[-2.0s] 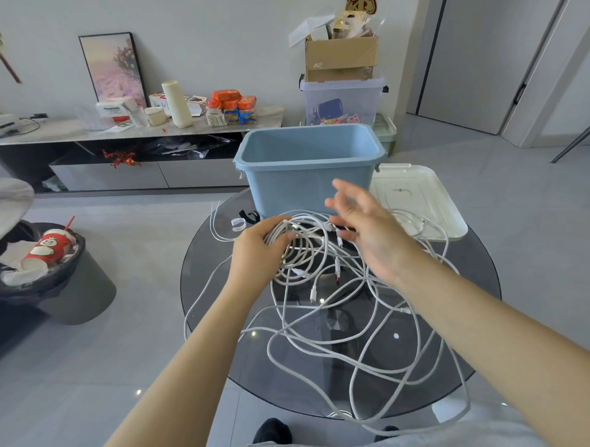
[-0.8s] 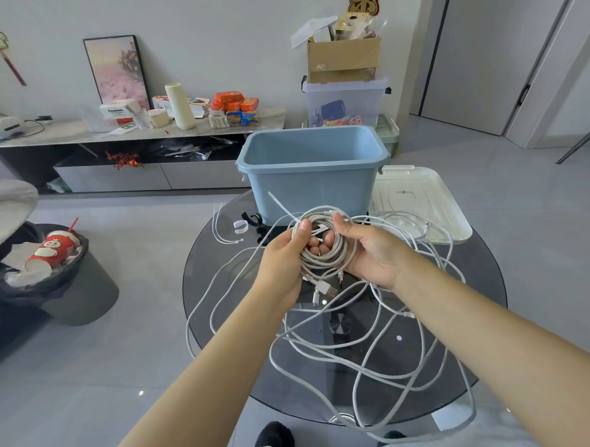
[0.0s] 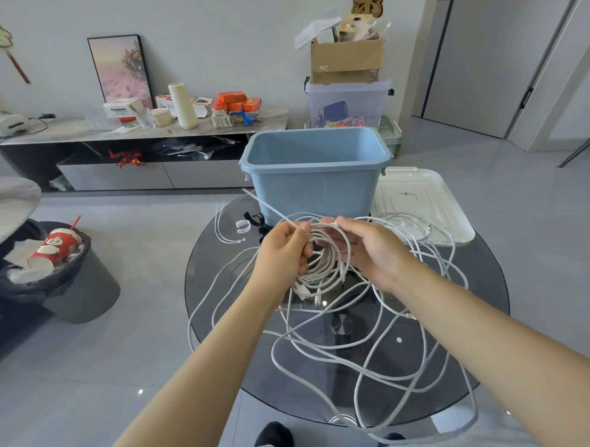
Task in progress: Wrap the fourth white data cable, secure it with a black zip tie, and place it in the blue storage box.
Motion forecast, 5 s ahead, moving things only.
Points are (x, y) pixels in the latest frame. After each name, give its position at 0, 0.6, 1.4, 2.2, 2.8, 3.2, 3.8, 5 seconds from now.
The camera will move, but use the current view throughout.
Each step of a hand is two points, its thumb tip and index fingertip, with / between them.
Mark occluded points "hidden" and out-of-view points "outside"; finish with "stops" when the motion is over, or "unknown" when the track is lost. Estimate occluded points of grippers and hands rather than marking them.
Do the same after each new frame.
coiled white cable with zip tie: (319, 256) (309, 254) (297, 253) (298, 250) (309, 253) stops
left hand: (305, 222)/(307, 237) (297, 229)/(299, 236) (280, 226)/(282, 228) (270, 223)/(276, 231) (283, 224)/(293, 236) (278, 227)/(289, 234) (291, 222)/(304, 233) (294, 222)/(296, 234)
right hand: (334, 220)/(316, 226) (337, 213)/(324, 226) (325, 246)/(319, 254) (306, 241)/(309, 242) (322, 226)/(324, 231) (310, 238)/(320, 236) (305, 248)/(300, 230) (323, 219)/(311, 250)

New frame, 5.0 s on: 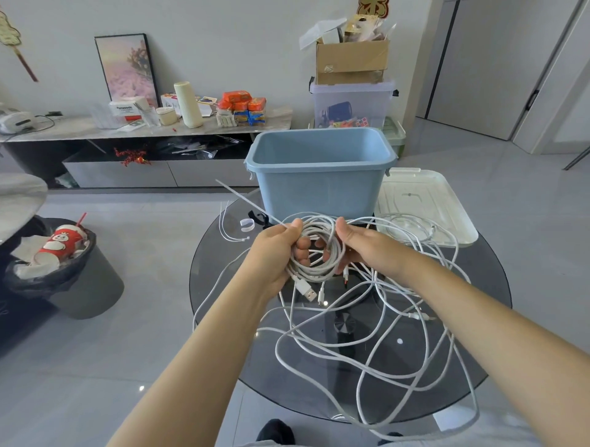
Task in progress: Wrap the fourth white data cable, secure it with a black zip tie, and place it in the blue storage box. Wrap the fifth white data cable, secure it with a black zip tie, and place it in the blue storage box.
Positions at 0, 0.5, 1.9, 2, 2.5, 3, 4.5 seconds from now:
coiled white cable with zip tie: (316, 249) (304, 238) (318, 154) (314, 163) hidden hidden hidden
left hand: (300, 221)/(301, 232) (279, 200)/(288, 210) (303, 154)/(297, 163) (299, 157)/(291, 166) (290, 148)/(292, 158) (284, 193)/(291, 201) (299, 211)/(307, 219)
right hand: (328, 218)/(316, 249) (338, 217)/(324, 252) (325, 149)/(326, 145) (320, 159)/(319, 156) (320, 147)/(316, 147) (300, 201)/(297, 197) (354, 218)/(345, 226)

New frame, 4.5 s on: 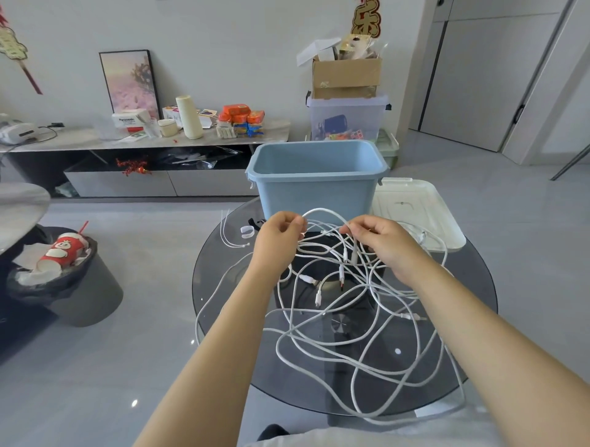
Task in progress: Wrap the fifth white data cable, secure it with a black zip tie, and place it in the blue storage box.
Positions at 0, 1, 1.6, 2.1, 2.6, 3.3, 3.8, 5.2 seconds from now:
white USB data cable: (323, 214) (299, 232) (315, 213) (287, 218) (272, 236) (291, 242) (258, 226) (282, 244)
left hand: (297, 217)/(305, 224) (302, 228)/(304, 198) (312, 235)/(309, 206) (273, 209)/(283, 207) (255, 211)/(269, 218) (284, 222)/(298, 230) (232, 207)/(236, 214) (263, 212)/(266, 226)
right hand: (348, 224)/(340, 230) (321, 241)/(316, 240) (320, 239)/(320, 234) (309, 235)/(296, 267) (334, 242)/(344, 260) (302, 238)/(290, 230) (325, 246)/(350, 267) (315, 254)/(333, 274)

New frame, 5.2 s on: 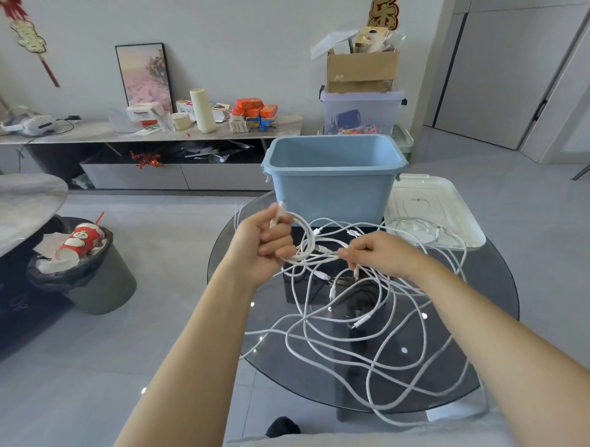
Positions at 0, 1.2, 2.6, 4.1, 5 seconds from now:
white USB data cable: (301, 238) (305, 249) (320, 257) (338, 267) (336, 241)
left hand: (282, 205)/(286, 219) (304, 226)/(323, 231) (317, 232)/(302, 244) (327, 231)/(335, 251) (322, 231)/(337, 250)
right hand: (333, 249)/(351, 270) (315, 241)/(317, 251) (335, 222)/(329, 217) (329, 230)/(319, 242) (347, 207)/(346, 232)

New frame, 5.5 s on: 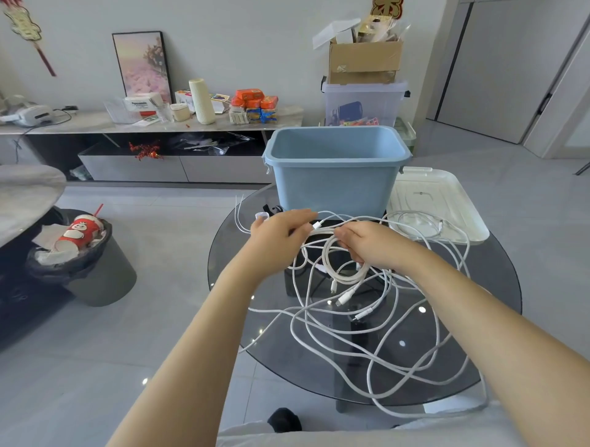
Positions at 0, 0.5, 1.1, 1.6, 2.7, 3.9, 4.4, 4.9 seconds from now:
white USB data cable: (343, 260) (326, 257) (307, 250) (265, 254) (235, 247) (297, 258) (295, 261) (316, 258)
white zip tie: (238, 218) (238, 218) (238, 218) (238, 218) (238, 218) (396, 228) (397, 226) (363, 240)
left hand: (305, 223)/(318, 211) (316, 229)/(318, 248) (297, 227)/(310, 236) (248, 234)/(258, 242) (219, 231)/(225, 239) (283, 240)/(284, 260) (281, 242)/(278, 261) (306, 235)/(310, 254)
right hand: (332, 225)/(346, 247) (319, 216)/(327, 239) (306, 221)/(315, 238) (262, 227)/(268, 246) (262, 228)/(260, 226) (398, 233)/(391, 242) (402, 228)/(394, 237) (371, 237)/(362, 238)

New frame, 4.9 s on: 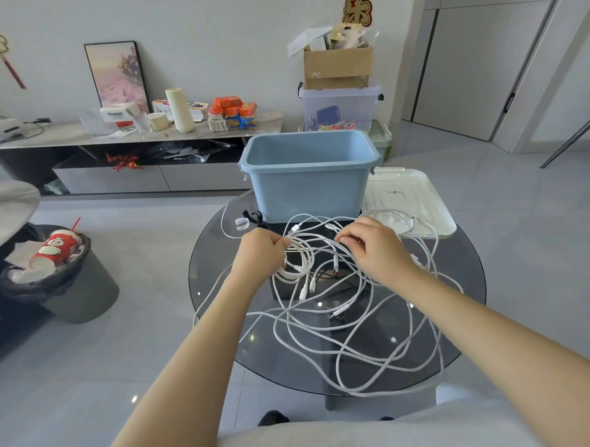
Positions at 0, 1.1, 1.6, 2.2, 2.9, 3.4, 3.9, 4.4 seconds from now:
white USB data cable: (293, 260) (327, 250) (336, 248) (336, 254) (336, 258) (328, 271) (322, 261) (319, 256)
white zip tie: (336, 240) (340, 197) (339, 185) (343, 192) (348, 188) (361, 197) (337, 223) (335, 222)
left hand: (283, 238)/(287, 256) (321, 227)/(333, 220) (326, 230)/(329, 220) (328, 229)/(331, 223) (338, 225)/(342, 224) (334, 243)/(341, 241) (327, 226)/(337, 233) (326, 220)/(335, 227)
right hand: (344, 236)/(336, 238) (337, 221)/(329, 213) (336, 213)/(337, 207) (331, 219)/(325, 219) (335, 213)/(334, 212) (363, 173)/(349, 190) (331, 207)/(337, 218) (331, 202)/(332, 216)

